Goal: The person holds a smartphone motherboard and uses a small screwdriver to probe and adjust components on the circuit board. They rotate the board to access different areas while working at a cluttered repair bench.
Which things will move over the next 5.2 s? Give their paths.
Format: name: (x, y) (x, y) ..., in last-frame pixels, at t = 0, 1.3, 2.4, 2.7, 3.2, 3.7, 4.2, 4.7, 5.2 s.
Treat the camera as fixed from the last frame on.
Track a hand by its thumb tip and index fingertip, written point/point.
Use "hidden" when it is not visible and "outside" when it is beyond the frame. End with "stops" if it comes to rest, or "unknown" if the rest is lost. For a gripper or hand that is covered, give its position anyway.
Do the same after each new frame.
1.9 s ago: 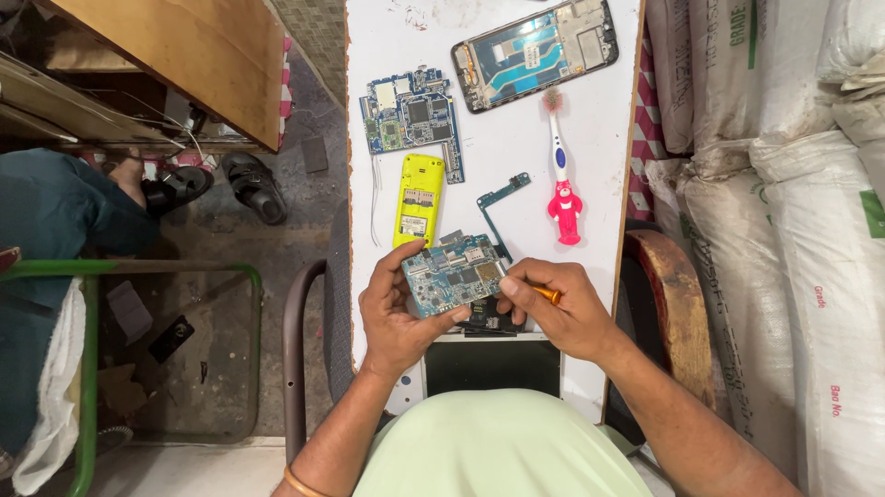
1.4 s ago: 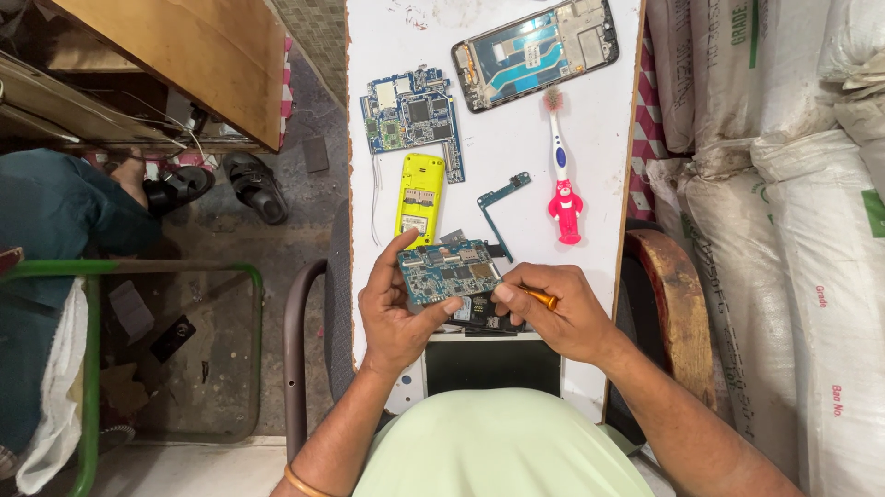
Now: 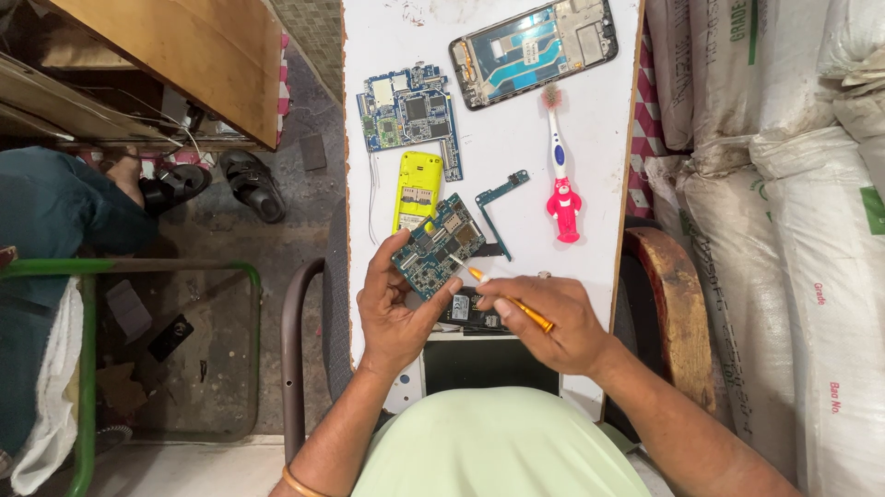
teal smartphone motherboard: (438, 246) (446, 250) (444, 249) (450, 253) (458, 257) (459, 258) (470, 265) (480, 256) (479, 260)
small orange screwdriver: (503, 293) (501, 302) (514, 296) (513, 291) (500, 304) (519, 310) (532, 264) (542, 259) (542, 255)
left hand: (453, 286)/(409, 231) (460, 291)/(414, 229) (457, 289)/(409, 228) (461, 294)/(419, 231) (468, 294)/(430, 235) (472, 297)/(429, 232) (473, 273)/(447, 238) (439, 258)/(445, 270) (436, 260)/(439, 291)
right hand: (502, 306)/(484, 288) (501, 312)/(484, 300) (513, 304)/(496, 294) (511, 303)/(496, 289) (500, 317)/(484, 300) (513, 316)/(493, 309) (510, 297)/(517, 264) (540, 272)/(531, 266) (538, 264)/(526, 261)

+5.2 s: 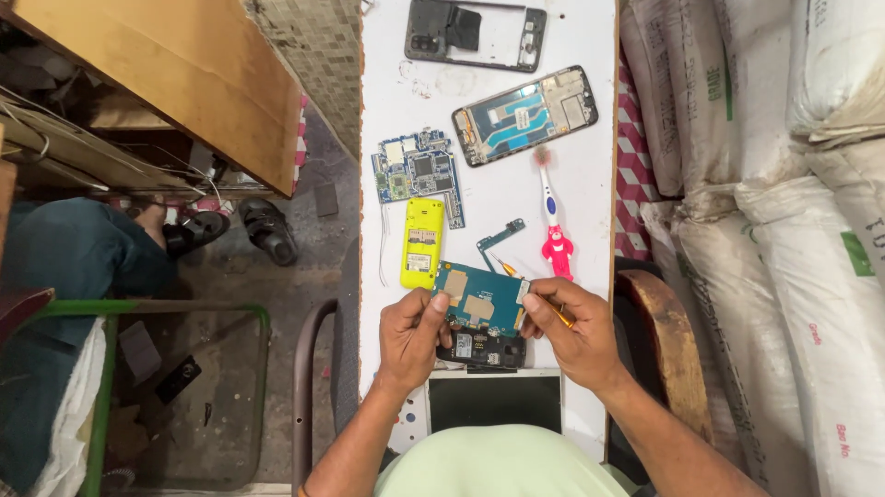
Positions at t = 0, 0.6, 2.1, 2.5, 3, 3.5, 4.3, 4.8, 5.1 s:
teal smartphone motherboard: (480, 298) (483, 304) (478, 341) (496, 303) (485, 311) stops
small orange screwdriver: (536, 294) (538, 298) (516, 302) (523, 302) (514, 304) stops
left hand: (440, 298)/(443, 327) (454, 306)/(450, 328) (470, 337)/(469, 326) (469, 338)/(456, 339) (455, 325)/(444, 338) stops
right hand: (533, 303)/(522, 300) (535, 303)/(523, 303) (515, 328)/(509, 318) (530, 312)/(524, 308) (517, 323)/(517, 324) (516, 324)/(521, 327) (514, 324)/(520, 329) stops

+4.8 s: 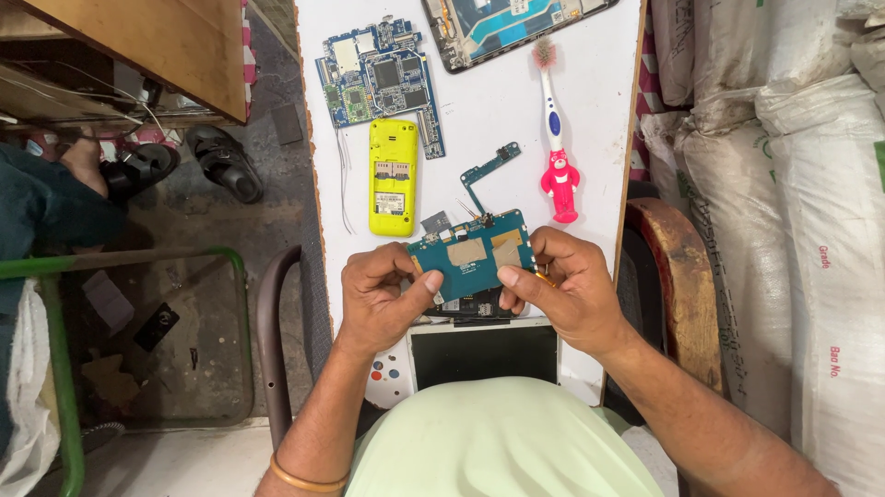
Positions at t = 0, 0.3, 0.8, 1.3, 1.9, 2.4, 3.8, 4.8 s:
teal smartphone motherboard: (472, 257) (468, 257) (469, 258) (470, 252) (462, 241) (464, 241) (473, 230) (479, 224)
left hand: (437, 277)/(423, 289) (434, 275)/(420, 288) (434, 274)/(421, 288) (426, 267)/(428, 273) (410, 257)/(416, 262) (410, 258)/(417, 266) (423, 261)/(428, 244) (436, 264)/(436, 237)
right hand: (508, 274)/(518, 278) (505, 276)/(513, 282) (505, 275)/(512, 282) (515, 260)/(511, 277) (522, 256)/(512, 268) (525, 254)/(519, 264) (534, 246)/(523, 254) (544, 233)/(535, 254)

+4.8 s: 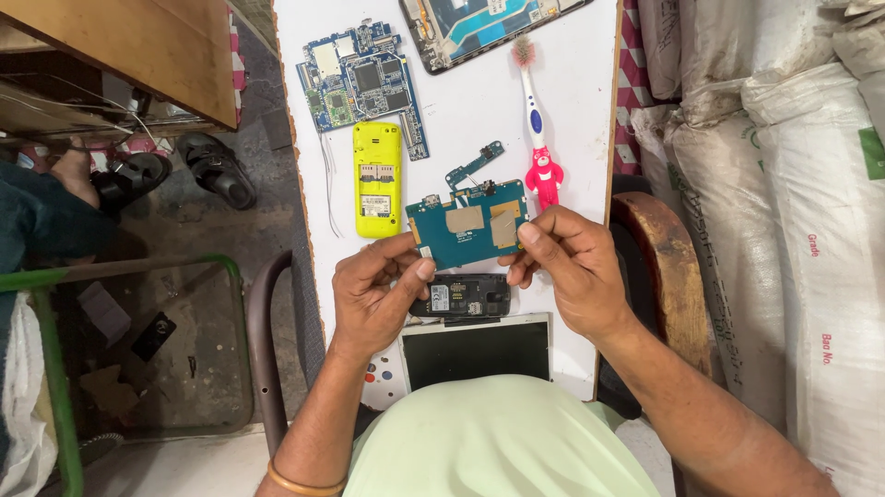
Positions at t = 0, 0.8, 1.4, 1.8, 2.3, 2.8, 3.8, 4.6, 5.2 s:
teal smartphone motherboard: (467, 225) (464, 233) (460, 239) (455, 233) (458, 230) (458, 230) (464, 242) (482, 251) (455, 224)
small orange screwdriver: hidden hidden hidden hidden hidden hidden (522, 208) (513, 228) (519, 226)
left hand: (427, 267)/(426, 240) (431, 271)/(422, 264) (414, 259)/(415, 269) (402, 257)/(414, 255) (400, 256)/(415, 248) (402, 259)/(415, 250) (411, 261)/(417, 256) (433, 272)/(434, 269) (405, 253)/(410, 246)
right hand: (532, 231)/(524, 254) (526, 235)/(519, 255) (516, 241)/(512, 260) (511, 247)/(510, 261) (514, 246)/(510, 259) (514, 246)/(508, 258) (510, 251)/(507, 220) (515, 247)/(508, 252) (522, 239)/(502, 226)

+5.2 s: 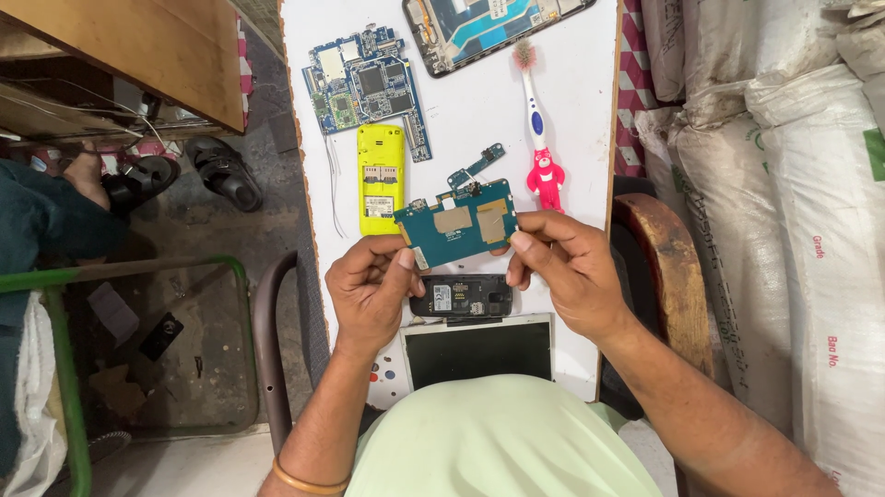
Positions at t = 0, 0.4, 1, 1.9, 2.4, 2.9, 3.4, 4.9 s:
teal smartphone motherboard: (458, 225) (477, 242) (457, 230) (455, 230) (437, 246) stops
small orange screwdriver: (520, 227) (524, 225) (512, 227) (521, 240) (507, 260) (502, 255) (511, 246) (506, 254)
left hand: (408, 253)/(413, 246) (427, 267)/(429, 261) (411, 254)/(411, 251) (408, 252)/(414, 264) (421, 245)/(408, 250) (418, 250)/(408, 249) (424, 257)/(413, 259) (417, 254)/(409, 246)
right hand: (524, 240)/(504, 227) (515, 240)/(510, 244) (521, 240)/(499, 226) (521, 246)/(509, 251) (498, 272)/(496, 271) (497, 268)/(490, 267) (509, 256)/(500, 260) (501, 267)/(493, 268)

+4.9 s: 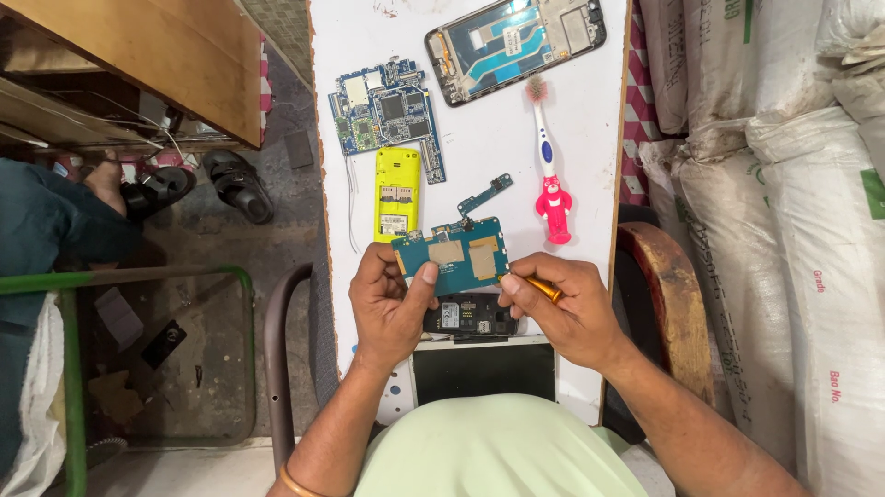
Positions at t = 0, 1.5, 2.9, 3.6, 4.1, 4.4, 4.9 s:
left hand: (428, 268)/(421, 260) (430, 269)/(424, 259) (432, 268)/(423, 260) (433, 269)/(424, 259) (414, 264)/(422, 260) (405, 253)/(421, 276) (416, 262)/(432, 254)
right hand: (509, 284)/(501, 285) (516, 288)/(509, 289) (514, 278)/(506, 279) (510, 280)/(507, 285) (518, 275)/(510, 283) (506, 286)/(510, 285) (517, 274)/(510, 265)

